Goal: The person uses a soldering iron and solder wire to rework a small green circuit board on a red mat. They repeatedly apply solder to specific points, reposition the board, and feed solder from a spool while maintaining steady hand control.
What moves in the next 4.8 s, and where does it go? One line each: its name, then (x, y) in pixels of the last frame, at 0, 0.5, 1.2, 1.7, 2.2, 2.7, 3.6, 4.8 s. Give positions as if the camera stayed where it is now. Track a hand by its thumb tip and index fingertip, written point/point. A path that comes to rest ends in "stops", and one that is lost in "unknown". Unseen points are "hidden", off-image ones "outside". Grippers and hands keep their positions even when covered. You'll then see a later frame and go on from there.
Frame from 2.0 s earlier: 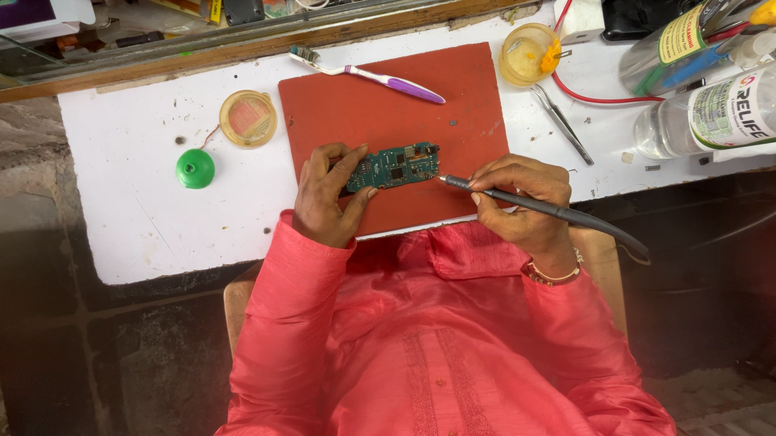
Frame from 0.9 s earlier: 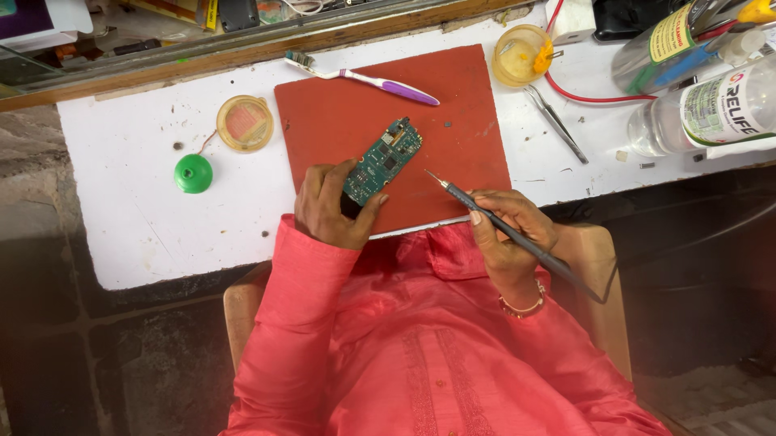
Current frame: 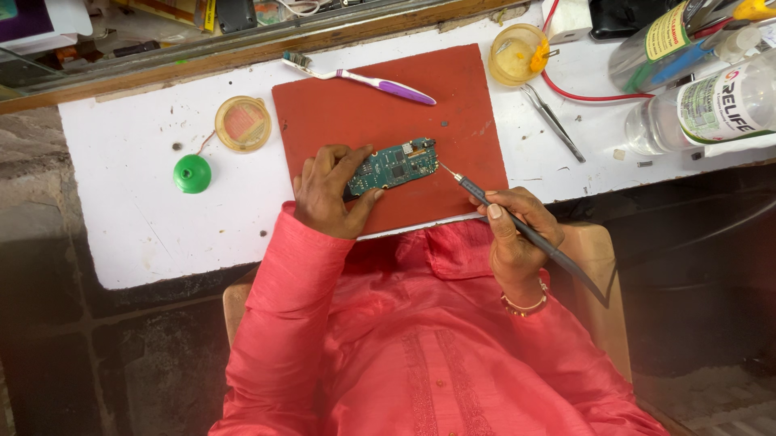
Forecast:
green circuit board: (389, 167) (389, 158) (408, 166) (402, 172) (406, 175) stops
gray soldering iron: (502, 213) (506, 206) (489, 195) (487, 191) (485, 193) stops
left hand: (380, 195)/(369, 149) (382, 178)/(370, 167) (415, 184)/(398, 146) (404, 172)/(394, 144) (408, 174)/(398, 146) stops
right hand: (491, 204)/(493, 195) (488, 202)/(496, 189) (480, 191)/(491, 178) (475, 185)/(485, 174) (469, 185)/(480, 174) (467, 183)/(477, 173) stops

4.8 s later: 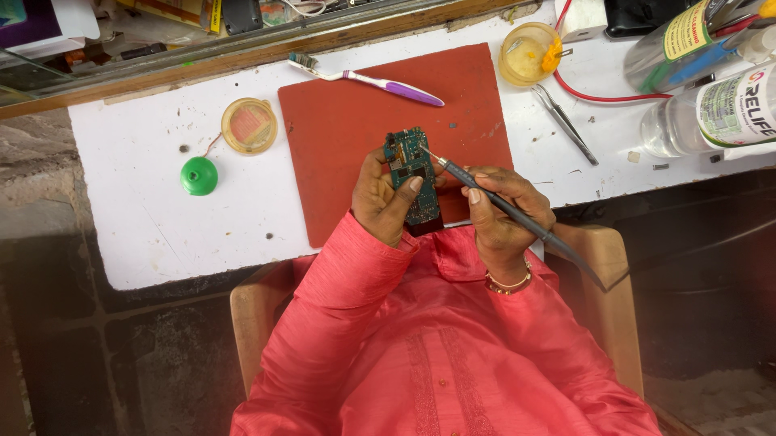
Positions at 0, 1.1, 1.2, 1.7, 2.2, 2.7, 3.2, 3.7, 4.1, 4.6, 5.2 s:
green circuit board: (415, 177) (415, 177) (415, 177) (413, 176) (414, 176) (414, 176) (414, 176) (408, 179) (404, 175) (399, 185) (399, 185)
gray soldering iron: (489, 195) (491, 194) (491, 194) (496, 194) (492, 194) (489, 194) (504, 188) (514, 185) (519, 185) stops
green solder wire spool: (199, 176) (199, 176) (199, 176) (199, 176) (199, 176) (199, 176) (199, 176) (199, 176) (199, 176) (200, 168) (214, 197)
left hand: (417, 178)/(407, 150) (417, 176)/(407, 147) (417, 177)/(407, 148) (417, 176)/(405, 148) (417, 174)/(405, 146) (418, 176)/(406, 146) (417, 175)/(407, 145) (405, 181)/(403, 151) (402, 180)/(390, 153) (229, 169)/(182, 146) (232, 196)/(198, 177)
right hand: (472, 187)/(483, 176) (473, 186)/(483, 175) (473, 186)/(482, 175) (479, 186)/(489, 175) (473, 187)/(482, 176) (471, 187)/(480, 174) (489, 180)/(501, 172) (500, 176)/(509, 166) (505, 178)/(516, 167) stops

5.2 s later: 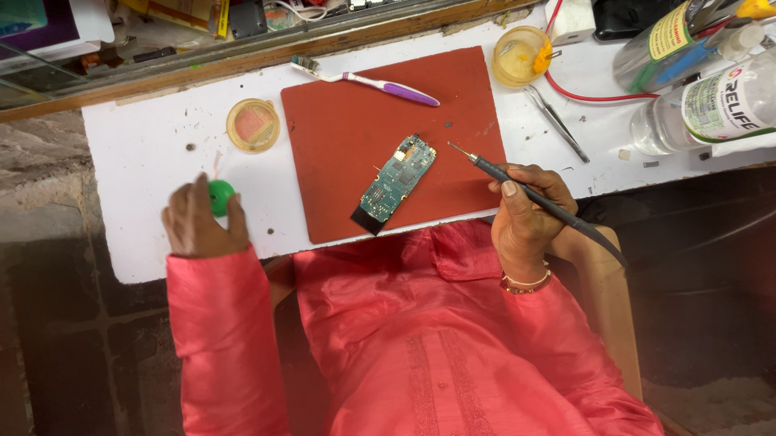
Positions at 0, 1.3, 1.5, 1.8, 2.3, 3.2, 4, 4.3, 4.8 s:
gray soldering iron: (518, 188) (514, 206) (503, 212) (489, 214) (486, 211) (485, 211) (486, 210) (487, 209) (501, 202)
green solder wire spool: (218, 197) (379, 149) (389, 140) (387, 137) (391, 135) (392, 139) (388, 139) (385, 137) (380, 133)
left hand: (236, 198)/(203, 178) (404, 162)/(396, 161) (411, 160)/(404, 159) (408, 159)/(401, 153) (406, 159)/(401, 149) stops
right hand: (505, 181)/(517, 170) (499, 198)/(510, 190) (482, 206)/(492, 196) (470, 203)/(477, 194) (464, 200)/(473, 192) (465, 199)/(472, 190) (465, 195)/(472, 188) (464, 195)/(472, 187) (479, 190)/(487, 184)

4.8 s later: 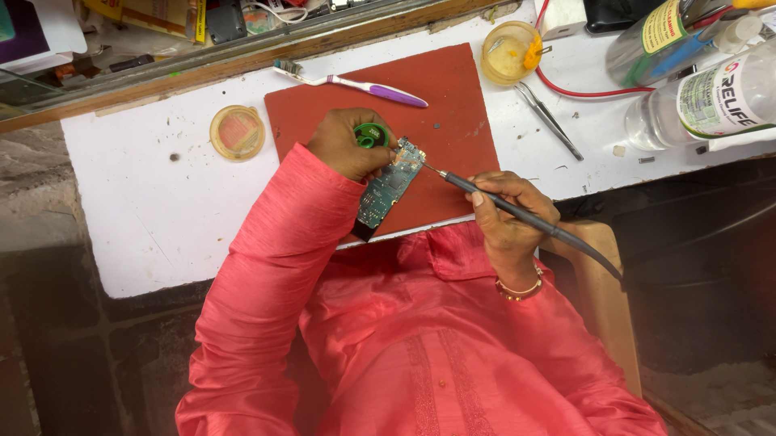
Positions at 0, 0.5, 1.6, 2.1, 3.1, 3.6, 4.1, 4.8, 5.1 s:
gray soldering iron: (496, 200) (488, 207) (483, 208) (482, 207) (486, 207) (486, 206) (500, 195) (506, 190) (510, 189)
green solder wire spool: (370, 134) (380, 141) (380, 139) (380, 139) (381, 139) (381, 139) (348, 129) (150, 148) (145, 152)
left hand: (394, 155)/(393, 145) (396, 159)/(396, 148) (397, 157)/(396, 149) (400, 158)/(396, 150) (399, 157)/(396, 149) (398, 157)/(397, 149) (376, 142)/(372, 134) (158, 118)/(136, 113) (289, 184)/(235, 162)
right hand: (473, 189)/(481, 182) (466, 194)/(472, 187) (461, 193)/(468, 188) (461, 195)/(469, 188) (464, 194)/(469, 187) (464, 191)/(469, 184) (480, 184)/(489, 178) (484, 180)/(495, 172) (491, 180)/(500, 172)

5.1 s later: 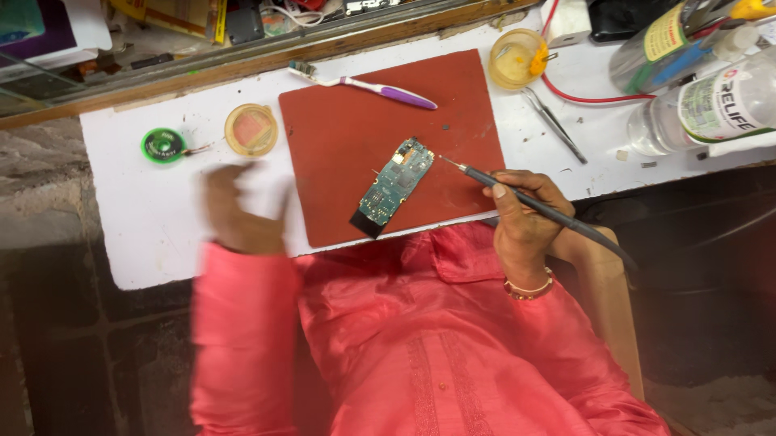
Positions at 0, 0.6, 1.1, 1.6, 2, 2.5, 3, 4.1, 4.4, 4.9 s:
green circuit board: (393, 185) (399, 177) (395, 165) stops
gray soldering iron: (514, 194) (511, 206) (493, 219) stops
left hand: (296, 184)/(246, 161) (395, 204)/(374, 174) (386, 191)/(374, 154) stops
right hand: (496, 185)/(504, 177) (491, 197)/(500, 189) (472, 203)/(482, 199) (469, 202)/(476, 197) stops

